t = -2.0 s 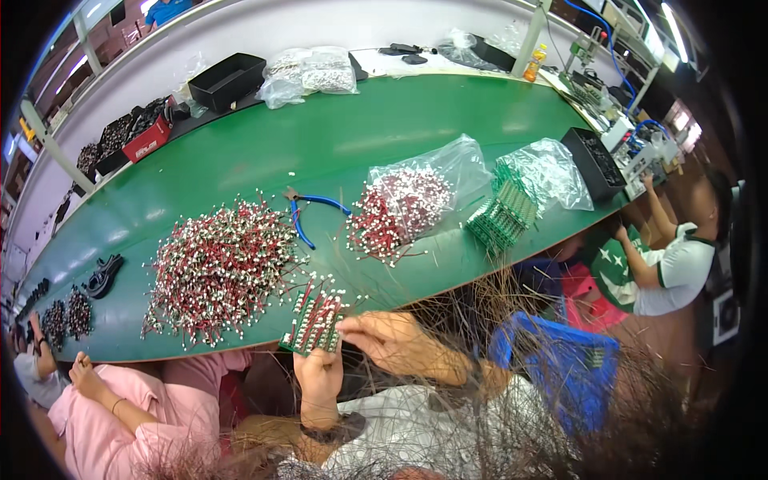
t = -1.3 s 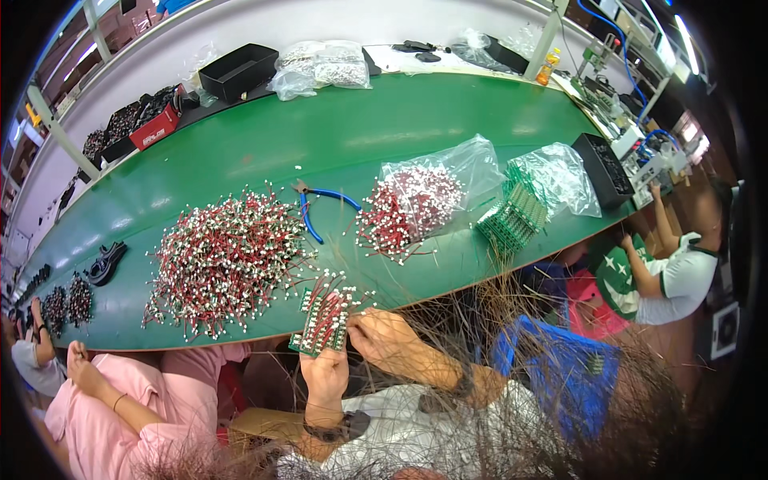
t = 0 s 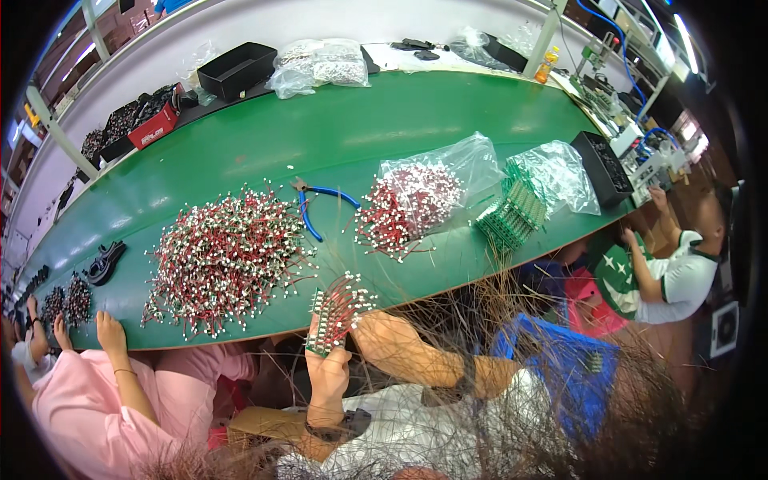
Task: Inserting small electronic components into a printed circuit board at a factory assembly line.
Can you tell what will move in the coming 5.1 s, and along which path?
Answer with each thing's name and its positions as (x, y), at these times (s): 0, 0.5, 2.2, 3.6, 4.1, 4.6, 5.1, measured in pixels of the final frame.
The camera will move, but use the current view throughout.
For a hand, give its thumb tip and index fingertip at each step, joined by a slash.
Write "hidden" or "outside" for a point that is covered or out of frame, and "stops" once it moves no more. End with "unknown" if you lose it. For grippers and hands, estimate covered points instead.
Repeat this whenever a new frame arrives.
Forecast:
green circuit board panel with red wires: (329, 324) (309, 325) (304, 323) (322, 325) stops
red wire with white connectors: hidden hidden (377, 245) (345, 320) (346, 324) stops
left hand: (344, 351)/(319, 313) (327, 352)/(308, 314) (319, 358)/(295, 308) (340, 356)/(331, 326) (342, 362)/(325, 320) stops
right hand: (359, 338)/(361, 332) (348, 322)/(353, 316) (385, 252)/(386, 245) (348, 335)/(355, 330) (354, 340)/(356, 333) stops

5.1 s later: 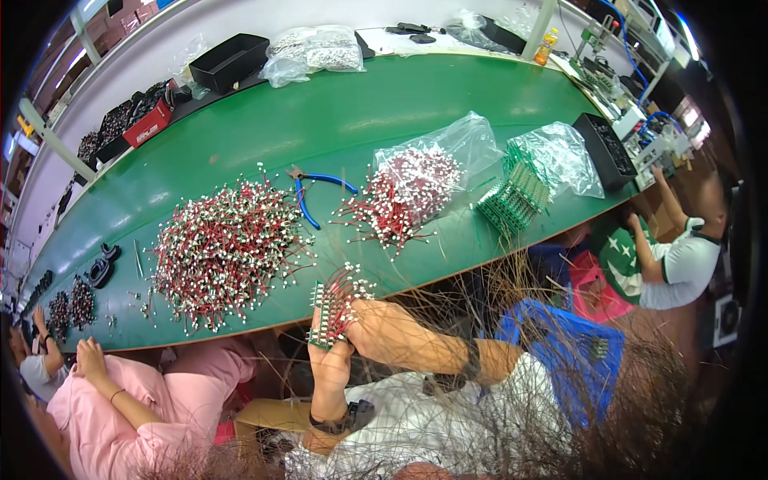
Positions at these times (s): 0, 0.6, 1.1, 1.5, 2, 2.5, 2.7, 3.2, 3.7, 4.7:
green circuit board panel with red wires: (328, 316) (318, 313) (314, 316) (312, 315) (322, 317) (326, 316) (330, 317) (330, 315) (329, 317) (306, 318)
red wire with white connectors: hidden hidden (390, 238) (376, 251) (349, 311) (350, 312) (353, 316) (354, 314) hidden hidden
left hand: (345, 347)/(328, 306) (334, 347)/(317, 305) (319, 329)/(312, 302) (327, 347)/(301, 299) (338, 346)/(327, 310) (343, 346)/(325, 306) (346, 337)/(327, 299) (349, 345)/(329, 299) (349, 347)/(324, 305) (323, 338)/(302, 303)
right hand: (356, 335)/(356, 328) (349, 313)/(365, 307) (398, 240)/(396, 234) (385, 267)/(381, 258) (353, 328)/(353, 324) (353, 332)/(356, 326) (356, 337)/(358, 329) (361, 334)/(360, 324) (362, 326)/(361, 322) (387, 254)/(386, 250)

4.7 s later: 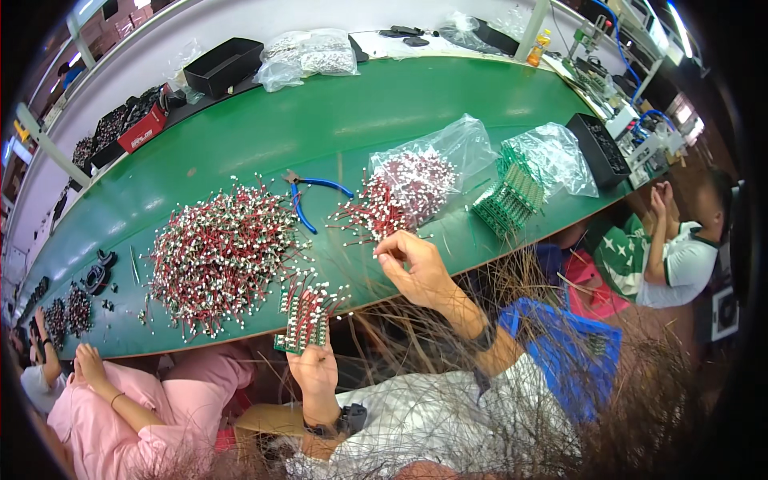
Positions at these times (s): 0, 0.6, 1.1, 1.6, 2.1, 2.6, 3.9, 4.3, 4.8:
green circuit board panel with red wires: (304, 323) (320, 324) (326, 322) (331, 320) (313, 321) (305, 323) (321, 324) stops
red wire with white connectors: (377, 253) (347, 319) (347, 322) (350, 318) hidden hidden hidden hidden hidden
red wire with white connectors: hidden hidden hidden hidden (373, 236) (385, 227) (347, 317) (345, 322) hidden
left hand: (321, 342)/(299, 308) (336, 353)/(321, 319) (348, 352)/(328, 305) (349, 347)/(337, 311) (330, 352)/(305, 304) (325, 355)/(297, 307) (342, 356)/(312, 309) stops
right hand: (383, 258)/(382, 254) (349, 339)/(351, 333) (351, 338)/(355, 335) (358, 335)/(359, 330) (382, 235)/(382, 231) (392, 224)/(389, 217) (354, 339)/(351, 328) (355, 341)/(351, 331) (356, 332)/(353, 323)

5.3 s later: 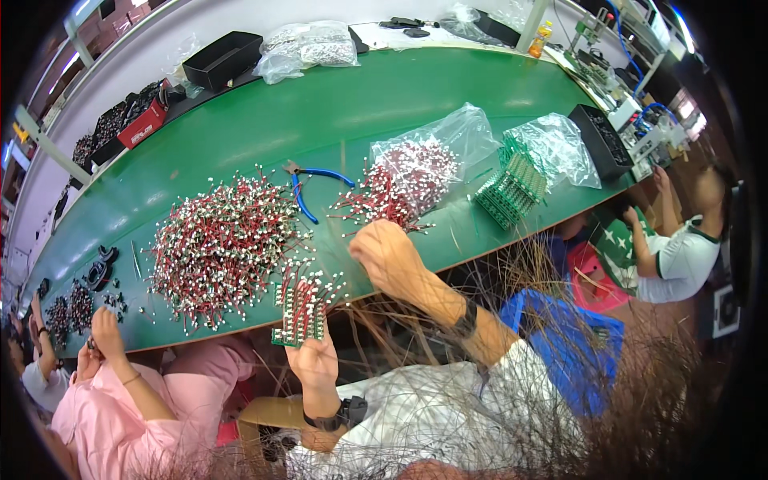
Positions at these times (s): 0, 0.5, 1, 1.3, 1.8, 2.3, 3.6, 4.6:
green circuit board panel with red wires: (301, 316) (299, 316) (309, 314) (316, 316) (322, 315) (323, 314) (334, 312) (315, 310)
red wire with white connectors: hidden (349, 234) (345, 327) (341, 312) (344, 314) (344, 316) (354, 314) hidden
left hand: (301, 330)/(293, 297) (323, 345)/(288, 298) (329, 346)/(312, 306) (336, 353)/(315, 305) (345, 352)/(314, 297) (337, 347)/(329, 316) (348, 350)/(327, 296) (330, 343)/(305, 287)
right hand: (360, 255)/(358, 250) (355, 238)/(353, 230) (351, 336)/(349, 328) (345, 333)/(343, 326) (350, 336)/(351, 326) (355, 339)/(354, 330) (356, 331)/(356, 326) (447, 244)/(483, 161)

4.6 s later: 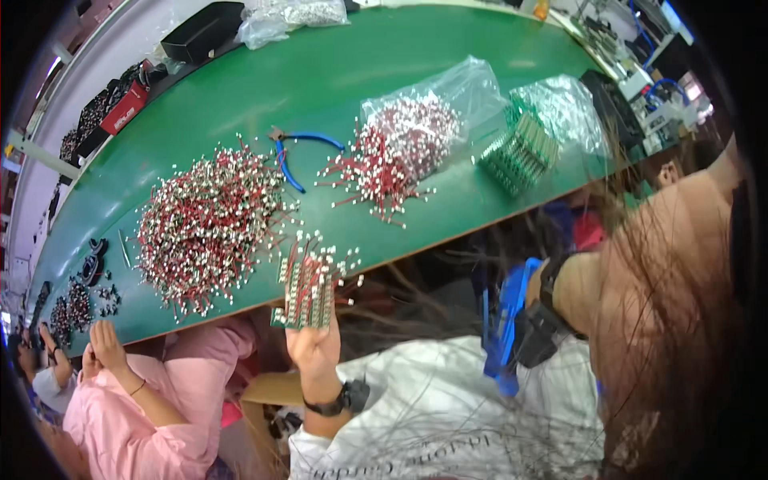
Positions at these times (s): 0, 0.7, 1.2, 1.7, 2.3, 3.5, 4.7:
green circuit board panel with red wires: (306, 294) (313, 293) (319, 309) (293, 304) (294, 304) (316, 297) (329, 298)
red wire with white connectors: hidden hidden hidden hidden (373, 215) (351, 291) (364, 294)
left hand: (323, 330)/(294, 269) (329, 331)/(304, 271) (343, 341)/(310, 278) (303, 345)/(276, 283) (308, 338)/(285, 277) (328, 333)/(305, 280) (337, 335)/(319, 278)
right hand: (454, 229)/(502, 123) (403, 257)/(416, 162) (411, 412)/(426, 345) (618, 347)/(631, 309) (379, 221)/(383, 217) (346, 316)/(349, 304) (359, 317)/(362, 310)

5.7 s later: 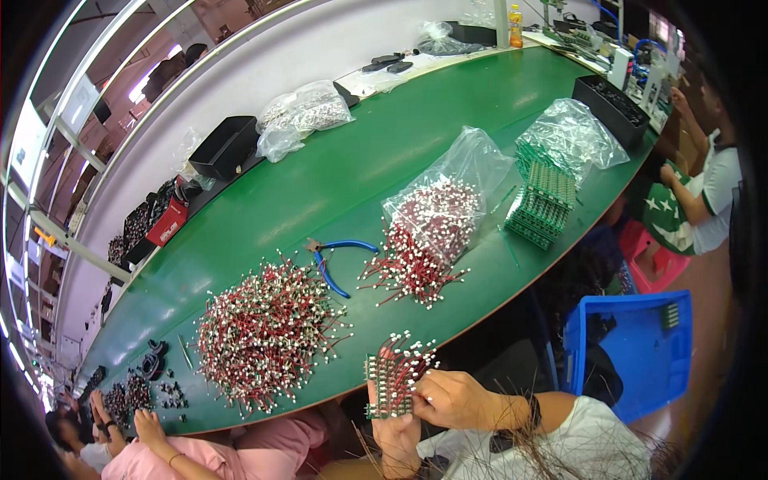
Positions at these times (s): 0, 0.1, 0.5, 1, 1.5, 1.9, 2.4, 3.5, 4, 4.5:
green circuit board panel with red wires: (389, 386) (391, 386) (393, 388) (371, 388) (366, 388) (365, 388) (363, 385) (367, 387) (370, 385) (374, 386)
red wire with white connectors: hidden hidden hidden hidden hidden (397, 291) (370, 272) (390, 383) stops
left hand: (402, 419)/(376, 367) (404, 419)/(377, 368) (407, 418)/(377, 366) (384, 420)/(355, 367) (375, 420)/(351, 372) (381, 420)/(350, 368) (375, 415)/(344, 369) (367, 419)/(351, 372) (376, 418)/(359, 370) (381, 416)/(361, 369)
right hand: (415, 404)/(419, 392) (416, 403)/(419, 392) (426, 398)/(423, 390) (414, 391)/(420, 377) (431, 295)/(428, 275) (410, 291)/(406, 286) (386, 276)/(377, 270) (395, 405)/(400, 401) (403, 406)/(405, 402) (404, 405)/(404, 398)

